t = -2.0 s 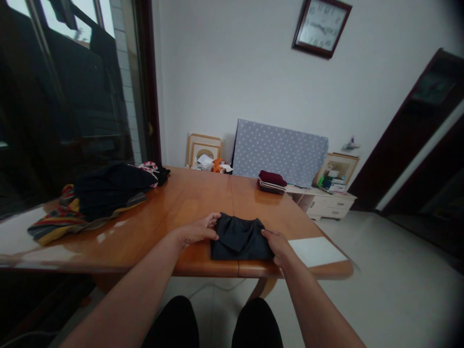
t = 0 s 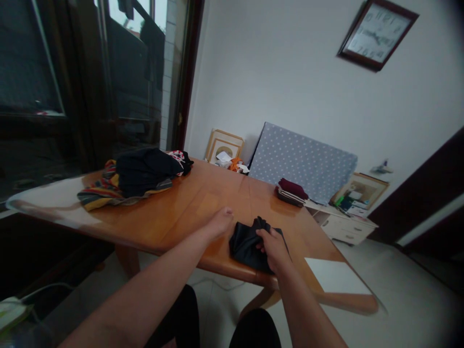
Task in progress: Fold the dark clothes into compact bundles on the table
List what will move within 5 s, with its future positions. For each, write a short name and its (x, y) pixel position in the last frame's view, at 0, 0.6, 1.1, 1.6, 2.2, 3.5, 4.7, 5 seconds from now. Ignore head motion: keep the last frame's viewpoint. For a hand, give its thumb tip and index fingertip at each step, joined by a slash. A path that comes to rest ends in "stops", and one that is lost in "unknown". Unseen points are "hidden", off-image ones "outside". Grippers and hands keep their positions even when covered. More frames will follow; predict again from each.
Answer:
dark grey trousers: (252, 245) (254, 244) (254, 243) (261, 246) stops
left hand: (235, 212)/(236, 216) (248, 220)/(246, 222) (245, 242)/(241, 237) (239, 234)/(239, 224) (254, 236)/(254, 226) (260, 240)/(261, 230) (228, 224)/(229, 220) (229, 231)/(230, 227)
right hand: (258, 231)/(258, 232) (264, 229)/(265, 232) (272, 226)/(267, 230) (308, 247)/(303, 244) (289, 241)/(288, 250) (265, 240)/(265, 230) (308, 276)/(302, 263) (302, 279)/(295, 266)

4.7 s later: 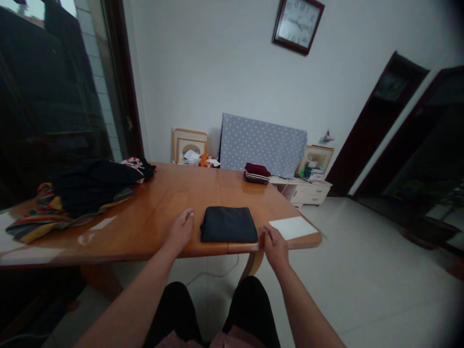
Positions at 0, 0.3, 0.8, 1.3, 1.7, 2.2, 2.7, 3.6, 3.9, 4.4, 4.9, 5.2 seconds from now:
dark grey trousers: (228, 224) (228, 224) (228, 224) (228, 224) (228, 224) (228, 224) (230, 223) (231, 222) (230, 220) (231, 201) (251, 188) (253, 183)
left hand: (193, 214)/(196, 211) (197, 220)/(199, 216) (204, 222)/(202, 220) (204, 221)/(203, 221) (205, 222)/(203, 221) (206, 221)/(204, 224) (215, 221)/(211, 223) (215, 241)/(221, 225) (207, 237)/(220, 227) (219, 193)/(219, 191) (244, 180)/(243, 177) (247, 175)/(245, 173)
right hand: (268, 235)/(264, 227) (265, 238)/(259, 231) (265, 238)/(259, 235) (266, 239)/(259, 235) (266, 239)/(259, 235) (265, 240)/(259, 236) (257, 225)/(257, 232) (252, 244)/(248, 227) (254, 236)/(247, 227) (251, 205)/(247, 202) (265, 181)/(263, 183) (265, 178)/(264, 177)

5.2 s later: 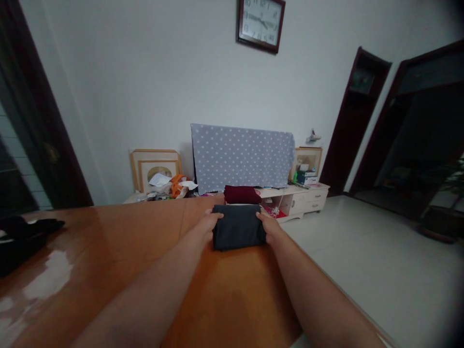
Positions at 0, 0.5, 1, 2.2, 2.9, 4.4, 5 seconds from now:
dark grey trousers: (239, 226) (245, 221) (246, 221) (226, 242) outside outside hidden
left hand: (225, 216)/(222, 211) (234, 210)/(230, 207) (234, 210)/(231, 207) (208, 226)/(204, 222) outside outside unknown
right hand: (256, 214)/(255, 211) (260, 210)/(259, 210) (261, 209)/(260, 210) (248, 222)/(244, 223) outside outside unknown

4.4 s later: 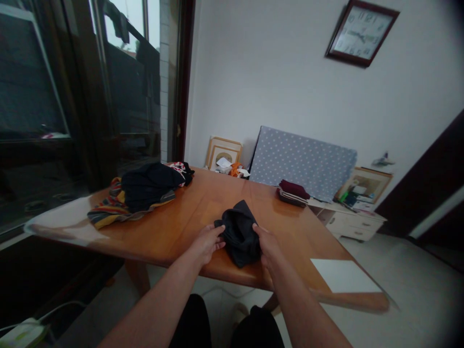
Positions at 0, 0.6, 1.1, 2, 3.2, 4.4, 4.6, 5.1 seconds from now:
dark grey trousers: (240, 234) (236, 232) (248, 238) (240, 240) hidden (238, 245) stops
left hand: (226, 227)/(223, 228) (229, 213)/(237, 222) (223, 218)/(228, 222) (216, 227)/(217, 221) unknown
right hand: (252, 225)/(248, 225) (232, 234)/(234, 223) (273, 229)/(271, 227) (275, 232)/(277, 241) unknown

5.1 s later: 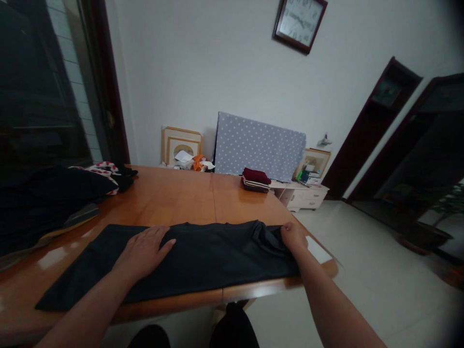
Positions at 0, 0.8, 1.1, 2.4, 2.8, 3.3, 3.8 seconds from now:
dark grey trousers: (193, 258) (192, 259) (192, 259) (189, 254) (203, 252) (204, 254) (208, 252)
left hand: (174, 241)/(169, 229) (174, 241)/(170, 229) (173, 241)/(169, 230) (276, 247)/(280, 237) (273, 241)/(278, 242) (277, 219)/(272, 220) (282, 227)/(279, 226)
right hand: (286, 227)/(284, 229) (272, 243)/(268, 248) (268, 231)/(262, 225) (283, 260)/(278, 254) (305, 228)/(287, 228) (296, 254)/(293, 235) (307, 259)/(305, 242)

